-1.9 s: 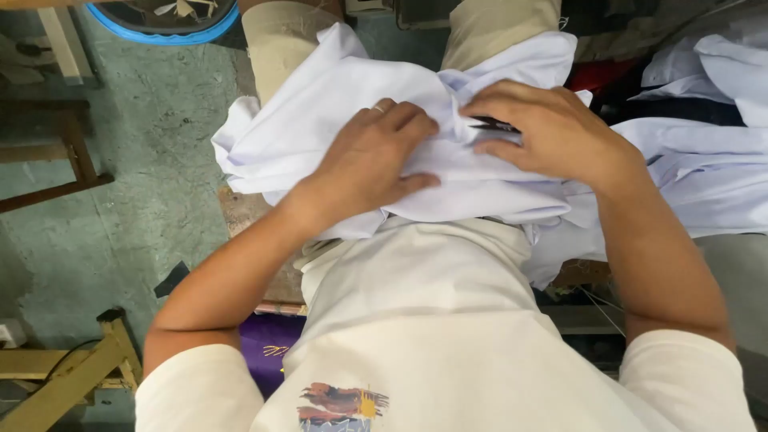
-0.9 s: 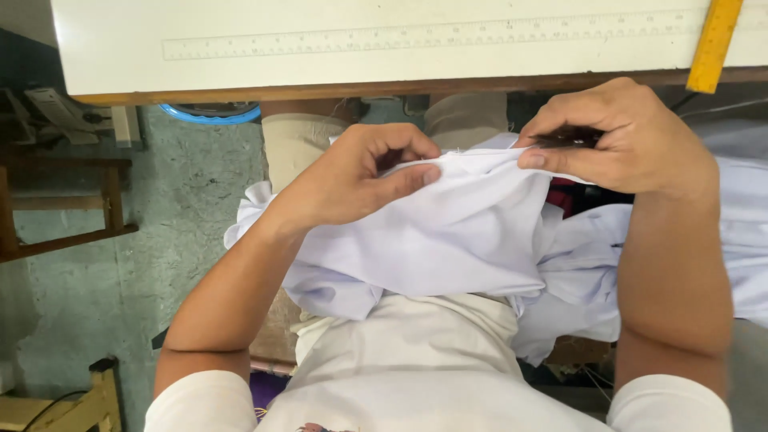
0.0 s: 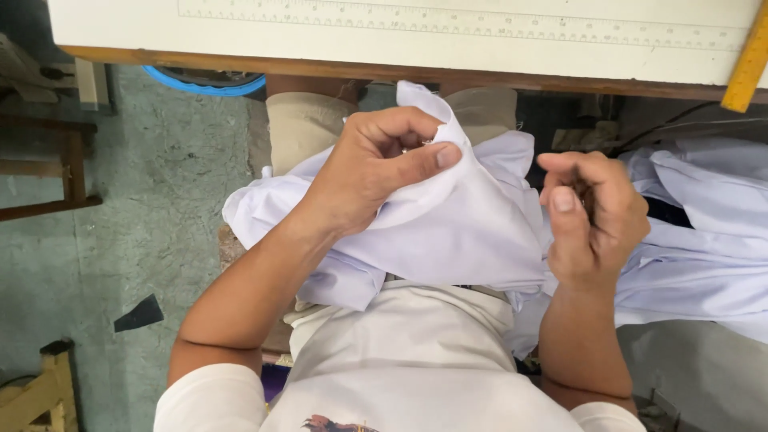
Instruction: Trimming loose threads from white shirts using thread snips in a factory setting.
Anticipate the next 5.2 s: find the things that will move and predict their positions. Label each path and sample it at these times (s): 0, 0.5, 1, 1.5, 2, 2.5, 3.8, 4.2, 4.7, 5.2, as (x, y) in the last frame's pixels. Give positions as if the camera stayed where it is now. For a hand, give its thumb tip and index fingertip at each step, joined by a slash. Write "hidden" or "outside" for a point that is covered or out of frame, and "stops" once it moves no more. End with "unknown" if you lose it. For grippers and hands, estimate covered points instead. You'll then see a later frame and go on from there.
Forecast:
black thread snips: (584, 196) (525, 204) (515, 208) (514, 213) (512, 211) (495, 209) (511, 212) (510, 211) (509, 215) (503, 211)
left hand: (454, 153)/(445, 157) (467, 158)/(463, 172) (470, 163)/(470, 169) (470, 171)/(473, 144) (471, 173)/(470, 145) (472, 179)/(472, 156) (472, 181)/(471, 143) (473, 180)/(472, 143) (476, 184)/(476, 144) (477, 185)/(477, 142)
right hand: (564, 187)/(551, 161) (503, 191)/(501, 183) (493, 194)/(496, 190) (492, 200)/(498, 201) (491, 198)/(494, 200) (477, 197)/(486, 197) (486, 198)/(495, 201) (485, 200)/(496, 202) (482, 203)/(495, 206) (490, 199)/(492, 201)

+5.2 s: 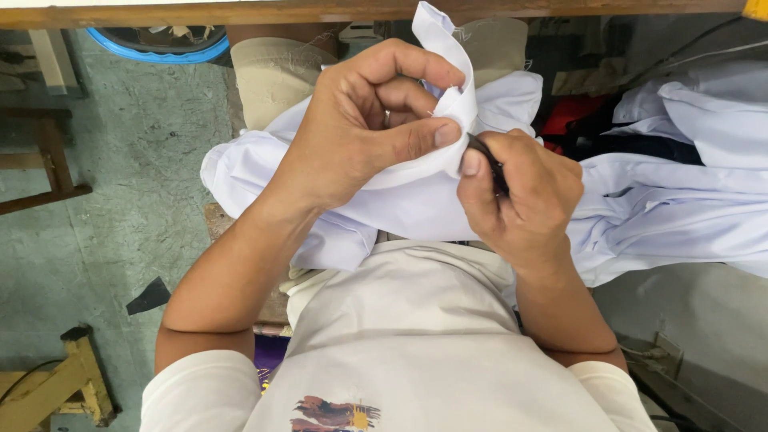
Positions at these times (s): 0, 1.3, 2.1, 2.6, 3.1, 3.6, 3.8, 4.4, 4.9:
black thread snips: (491, 163) (502, 174) (505, 175) (510, 178) (503, 179) (507, 177) (500, 180) (502, 183) (505, 185)
right hand: (475, 151)/(479, 153) (475, 160)/(489, 163) (476, 161)/(487, 165) (480, 163)/(495, 166) (473, 166)/(489, 170) (476, 163)/(489, 165) (472, 167)/(487, 172) stops

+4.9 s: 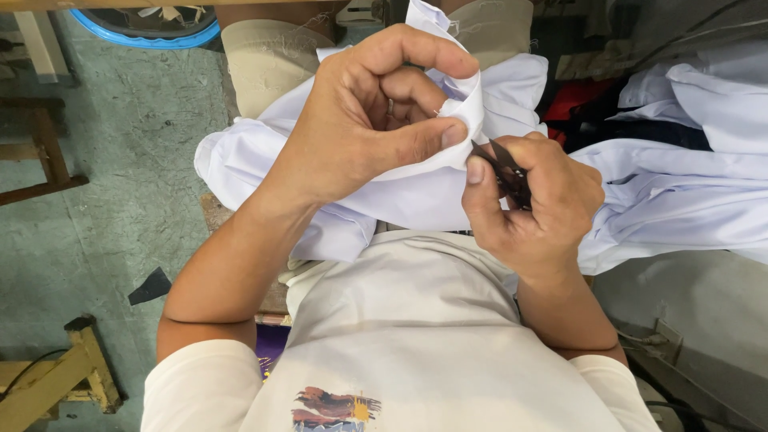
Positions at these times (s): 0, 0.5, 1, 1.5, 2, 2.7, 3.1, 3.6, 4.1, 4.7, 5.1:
white shirt: (402, 190) (402, 188) (403, 188) (403, 188) (402, 191) (408, 193) (410, 186) (408, 183) (405, 183) (425, 169) (405, 206)
black thread snips: (509, 173) (508, 171) (508, 172) (507, 171) (502, 170) (548, 156) (529, 151) (517, 117) (550, 115) (504, 71) (566, 49)
left hand: (466, 132)/(468, 71) (466, 133)/(467, 70) (466, 133)/(467, 70) (466, 133)/(466, 71) (465, 136)/(466, 74) (459, 126)/(460, 68) (448, 110)/(464, 47) (464, 99)/(482, 35) (456, 105)/(474, 42) (471, 178)/(499, 113) (463, 141)/(517, 84)
right hand: (476, 157)/(493, 162) (478, 156)/(492, 160) (476, 158)/(492, 163) (476, 155)/(491, 162) (474, 156)/(487, 159) (519, 144)/(527, 137) (476, 152)/(489, 136) (478, 135)/(507, 99) (507, 130)/(530, 102) (454, 140)/(470, 133) (506, 127)/(496, 79)

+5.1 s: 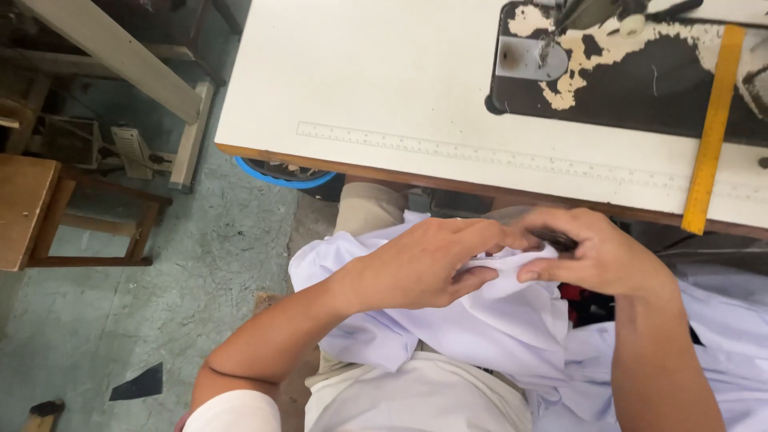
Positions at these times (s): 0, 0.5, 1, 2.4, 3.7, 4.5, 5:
white shirt: (444, 318) (442, 304) (435, 261) (439, 263) (451, 281) (451, 289) (450, 294)
black thread snips: (557, 239) (535, 270) (520, 297) (524, 302) (503, 258) (504, 270) (503, 273)
left hand: (491, 277)/(525, 250) (461, 236)/(471, 240) (460, 282)/(482, 291) (485, 284)/(482, 266) (468, 246)/(466, 238) (471, 255)/(467, 253) (466, 257)/(466, 253)
right hand: (519, 278)/(513, 248) (501, 272)/(500, 254) (506, 265)/(499, 269) (499, 290)/(493, 289) (489, 246)/(482, 245) (488, 256)/(481, 253) (487, 258)/(481, 256)

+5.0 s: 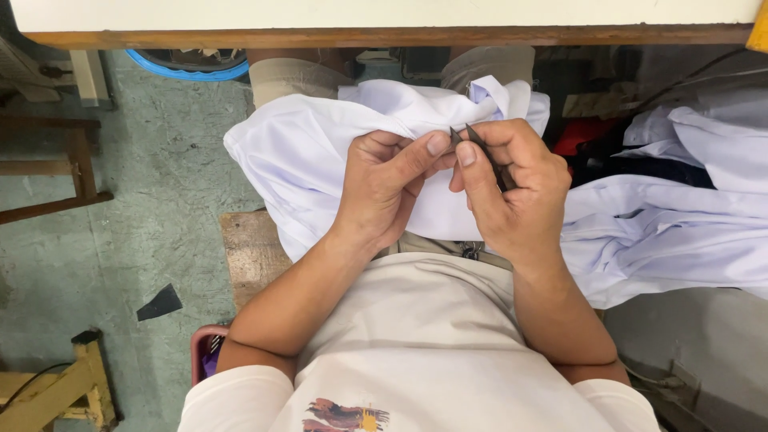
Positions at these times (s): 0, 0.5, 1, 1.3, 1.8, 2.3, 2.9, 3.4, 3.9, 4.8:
black thread snips: (490, 158) (492, 159) (492, 164) (493, 164) (490, 167) (490, 169) (489, 168) (499, 171) (489, 174) (493, 182)
left hand: (440, 142)/(441, 135) (442, 147)/(437, 145) (444, 148)/(436, 150) (446, 151)/(437, 152) (445, 150)/(438, 149) (443, 154)/(440, 144) (442, 157)/(436, 136) (441, 162)/(434, 141) (437, 165)/(430, 142) (436, 171)/(430, 146)
right hand: (466, 141)/(458, 139) (469, 143)/(462, 143) (466, 145)/(460, 146) (469, 147)/(460, 148) (464, 151)/(457, 151) (464, 150)/(459, 152) (465, 149)/(455, 151) (474, 149)/(469, 148) (465, 153)/(459, 155) (471, 163)/(467, 164)

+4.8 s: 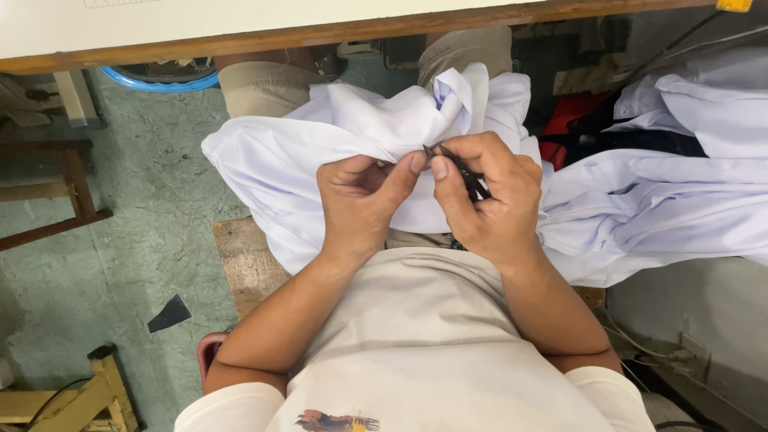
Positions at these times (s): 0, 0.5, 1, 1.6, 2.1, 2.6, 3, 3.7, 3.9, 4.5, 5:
white shirt: (410, 202) (411, 202) (413, 202) (413, 202) (416, 207) (405, 200) (389, 163) (345, 161) (343, 176) (304, 187) (365, 232)
black thread snips: (463, 174) (463, 173) (470, 175) (467, 175) (462, 181) (477, 162) (500, 103) (448, 191) (499, 155) (504, 165) (545, 133)
left hand: (413, 166)/(404, 141) (412, 165)/(402, 142) (409, 173)/(402, 152) (414, 168)/(407, 146) (418, 172)/(410, 151) (410, 164)/(400, 166) (405, 174)/(377, 197) (401, 199)/(395, 207) (382, 212)/(384, 220) (428, 215)/(430, 205) (387, 207)/(386, 181)
right hand: (439, 157)/(436, 158) (438, 156)/(433, 158) (445, 156)/(438, 156) (443, 155)/(436, 158) (438, 161)/(434, 164) (427, 158)/(435, 142) (455, 89)/(467, 104) (407, 213)/(411, 212) (484, 168)/(471, 157) (446, 179)/(463, 122) (495, 120)/(483, 97)

